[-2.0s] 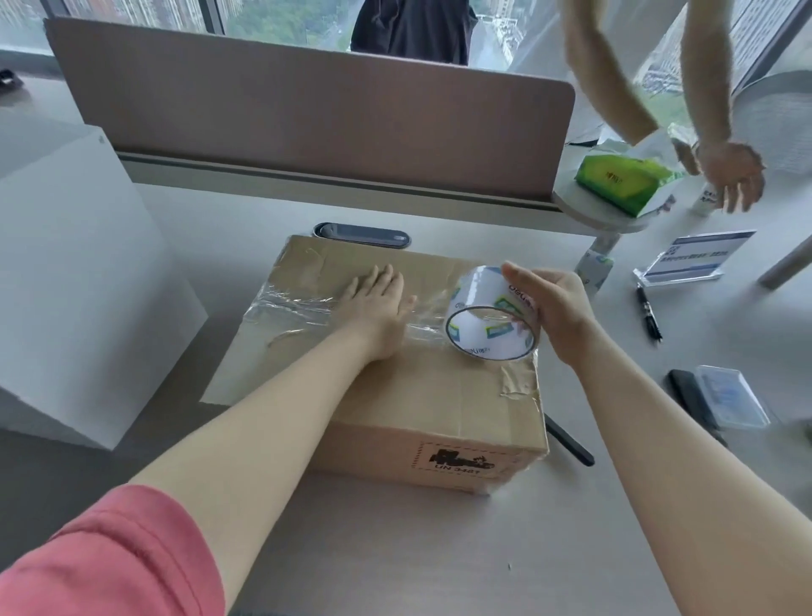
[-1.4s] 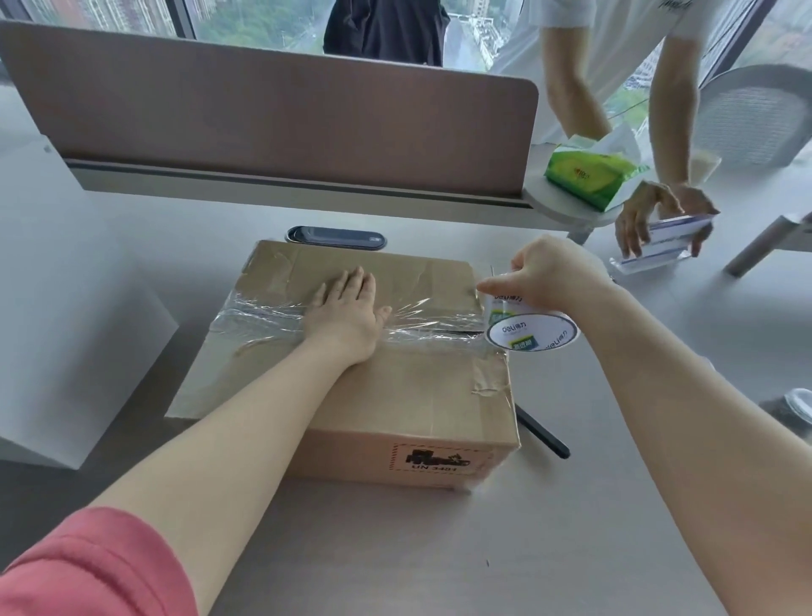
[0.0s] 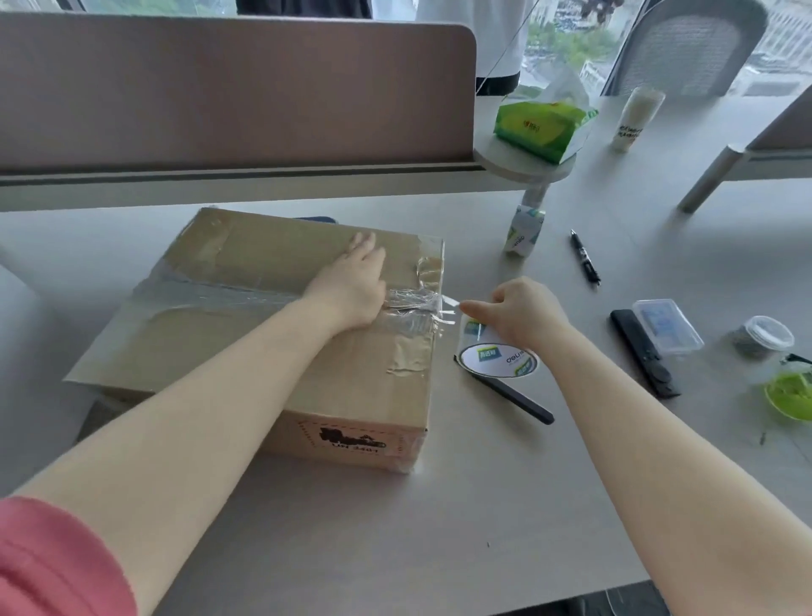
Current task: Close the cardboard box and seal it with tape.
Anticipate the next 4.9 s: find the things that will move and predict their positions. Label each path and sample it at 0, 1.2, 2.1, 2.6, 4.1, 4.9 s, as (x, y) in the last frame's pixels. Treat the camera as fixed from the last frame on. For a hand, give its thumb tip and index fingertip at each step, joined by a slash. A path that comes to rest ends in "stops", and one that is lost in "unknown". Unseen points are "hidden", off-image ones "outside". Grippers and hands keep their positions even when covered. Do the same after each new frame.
roll of clear packing tape: (497, 349) (482, 355) (482, 356) (478, 356) (492, 356) (499, 362)
black craft knife: (514, 395) (514, 395) (517, 399) (516, 344) (483, 316) (498, 298)
left hand: (386, 274)/(377, 240) (437, 274)/(421, 257) (478, 348)/(465, 363) (481, 349)/(442, 352) (473, 343)/(446, 340) (488, 351)/(463, 341)
right hand: (465, 303)/(510, 317) (485, 319)/(489, 322) (506, 381)/(503, 372) (526, 360)/(518, 351) (493, 300)/(475, 303) (505, 289)/(506, 293)

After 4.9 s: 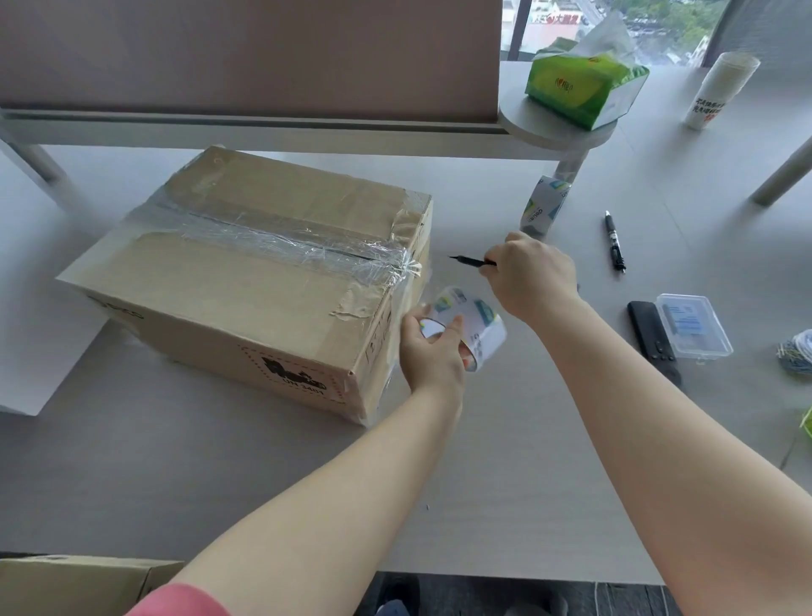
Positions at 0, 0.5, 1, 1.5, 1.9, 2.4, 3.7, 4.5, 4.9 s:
roll of clear packing tape: (463, 326) (445, 338) (486, 307) (532, 215) (517, 168) (493, 185) (507, 179) stops
black craft knife: (482, 263) (502, 363) (525, 386) stops
left hand: (457, 315)/(433, 302) (442, 326)/(430, 303) (486, 290)/(488, 259) (535, 193)/(528, 190) (527, 140)/(513, 150) (508, 151)/(494, 163) (413, 152)/(408, 154) (364, 244)/(366, 219) (368, 243)/(375, 221)
right hand: (486, 253)/(492, 260) (514, 372)/(514, 372) (504, 264)/(505, 257) (563, 171)/(559, 177) (549, 126)/(547, 135) (538, 110)/(539, 117) (465, 184)/(461, 204) (418, 265)/(414, 279) (398, 256)/(400, 285)

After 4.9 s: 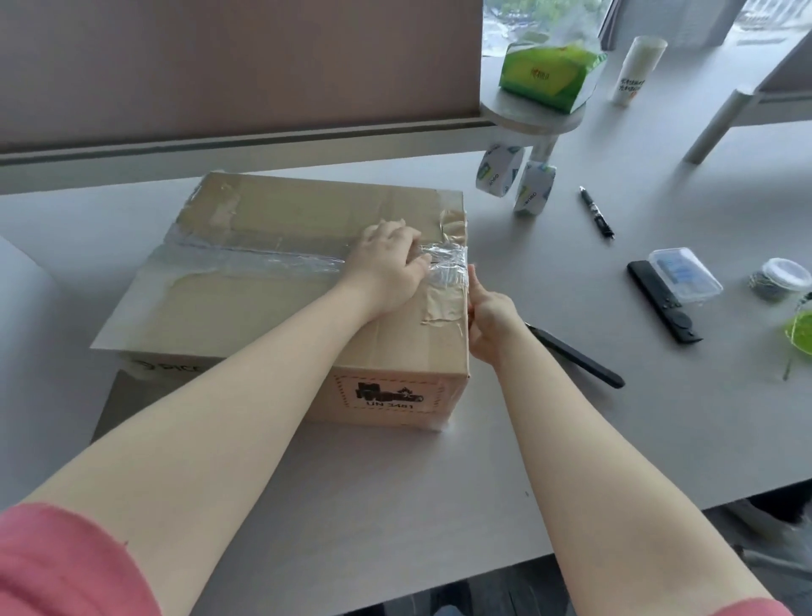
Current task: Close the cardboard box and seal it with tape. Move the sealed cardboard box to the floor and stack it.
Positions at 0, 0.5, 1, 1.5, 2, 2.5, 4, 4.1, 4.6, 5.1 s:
taped brown cardboard box: (304, 292) (340, 301) (347, 301) (336, 320) (388, 426) outside hidden hidden hidden hidden
left hand: (422, 247)/(415, 225) (241, 218)/(223, 197) (208, 236)/(185, 257) (149, 287)/(144, 309) (146, 417)/(150, 416) (477, 477)/(431, 451) unknown
right hand: (454, 254)/(449, 284) (443, 242)/(452, 264) (442, 250)/(459, 279) (426, 260)/(442, 284) (560, 419)/(575, 424) outside unknown

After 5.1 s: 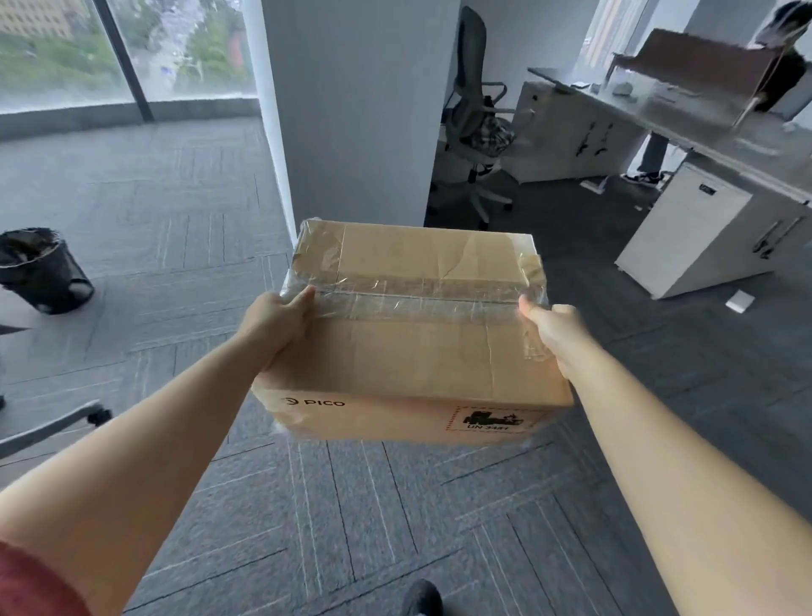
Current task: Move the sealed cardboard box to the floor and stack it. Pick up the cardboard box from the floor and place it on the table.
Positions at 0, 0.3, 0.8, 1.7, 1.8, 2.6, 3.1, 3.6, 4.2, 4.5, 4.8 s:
taped brown cardboard box: (414, 333) (437, 222) (406, 173) (379, 278) (377, 283) (371, 273) (371, 273) (371, 273) hidden hidden hidden
left hand: (311, 285)/(305, 323) (343, 233)/(342, 256) (349, 204)/(347, 215) (347, 294)/(347, 299) (346, 299)/(346, 304) (353, 282)/(352, 285) (310, 181)/(312, 185) (221, 153)/(236, 149) (323, 365)/(342, 343) outside unknown
right hand: (520, 292)/(546, 302) (497, 221)/(509, 239) (448, 197)/(459, 210) (405, 284)/(413, 289) (402, 289)/(410, 293) (392, 276)/(397, 280) (347, 174)/(350, 172) (240, 130)/(253, 132) (219, 283)/(250, 274) (58, 594)/(137, 544) unknown

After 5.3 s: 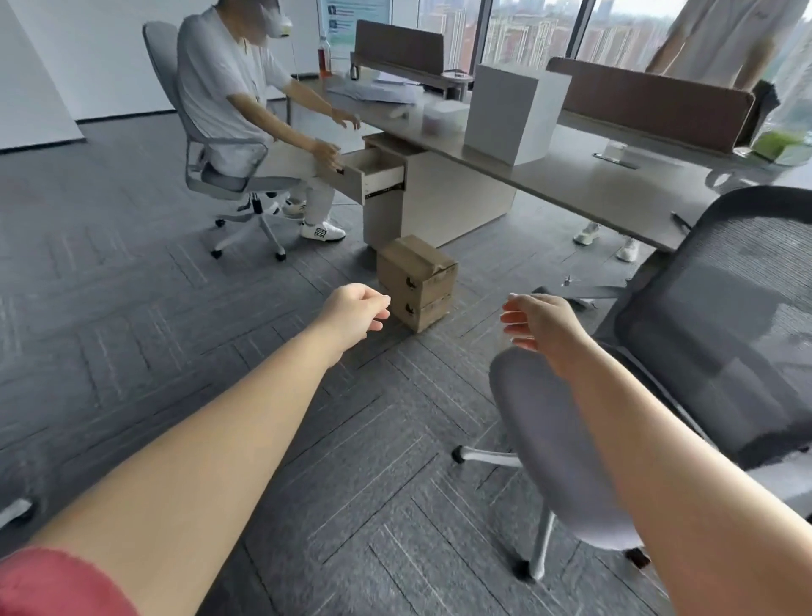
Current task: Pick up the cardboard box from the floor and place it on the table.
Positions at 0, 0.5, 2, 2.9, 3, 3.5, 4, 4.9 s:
brown cardboard box with loose flaps: (416, 269) (416, 269) (416, 269) (430, 229) (435, 212) (460, 164) (501, 163) (579, 147)
left hand: (383, 292)/(388, 303) (368, 192)/(370, 194) (401, 218)/(400, 220) (406, 210)/(400, 215) (410, 194)/(402, 197) (438, 140)/(429, 145) (479, 136)/(464, 144) (554, 120)/(543, 126)
right hand: (508, 293)/(502, 308) (453, 205)/(447, 209) (437, 242)/(434, 241) (447, 232)/(450, 242) (453, 214)/(456, 222) (488, 159)/(498, 172) (544, 151)/(550, 162) (621, 142)/(629, 149)

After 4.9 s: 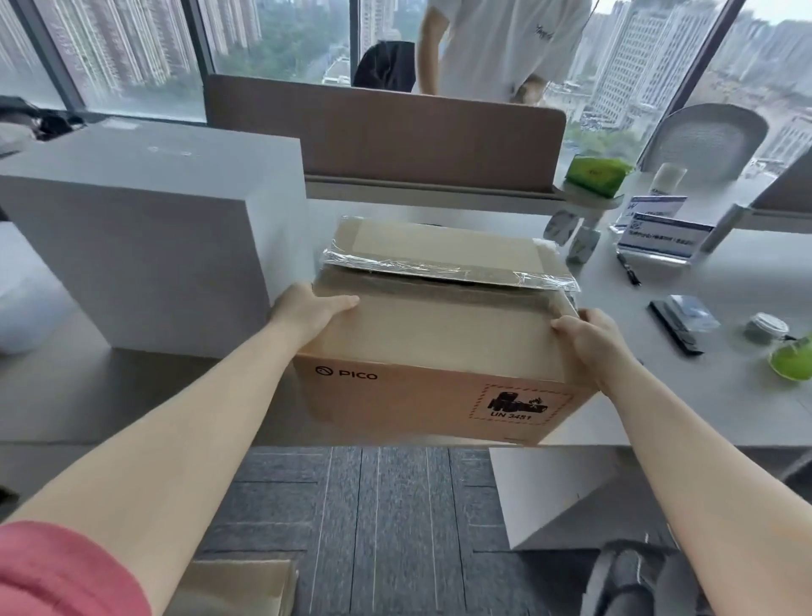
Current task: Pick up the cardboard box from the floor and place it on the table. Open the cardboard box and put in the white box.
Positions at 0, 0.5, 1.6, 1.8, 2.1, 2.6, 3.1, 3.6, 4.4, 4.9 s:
brown cardboard box with loose flaps: (444, 333) (448, 283) (470, 287) (474, 288) (486, 285) (476, 295) (468, 296) (472, 306) (468, 280) (464, 310)
left hand: (356, 294)/(322, 296) (379, 255)/(338, 246) (452, 255)/(436, 232) (463, 240)/(448, 220) (468, 192)/(450, 211) (453, 309)/(443, 288) (446, 325)/(438, 299) (447, 255)/(438, 237) (444, 196)/(444, 174) (451, 235)/(440, 226)
right hand: (551, 320)/(558, 317) (531, 276)/(533, 272) (552, 269)/(554, 263) (560, 258)/(561, 251) (601, 211)/(594, 231) (557, 311)/(551, 300) (543, 310)/(541, 302) (543, 247)/(554, 243) (538, 192)/(540, 201) (497, 233)/(506, 227)

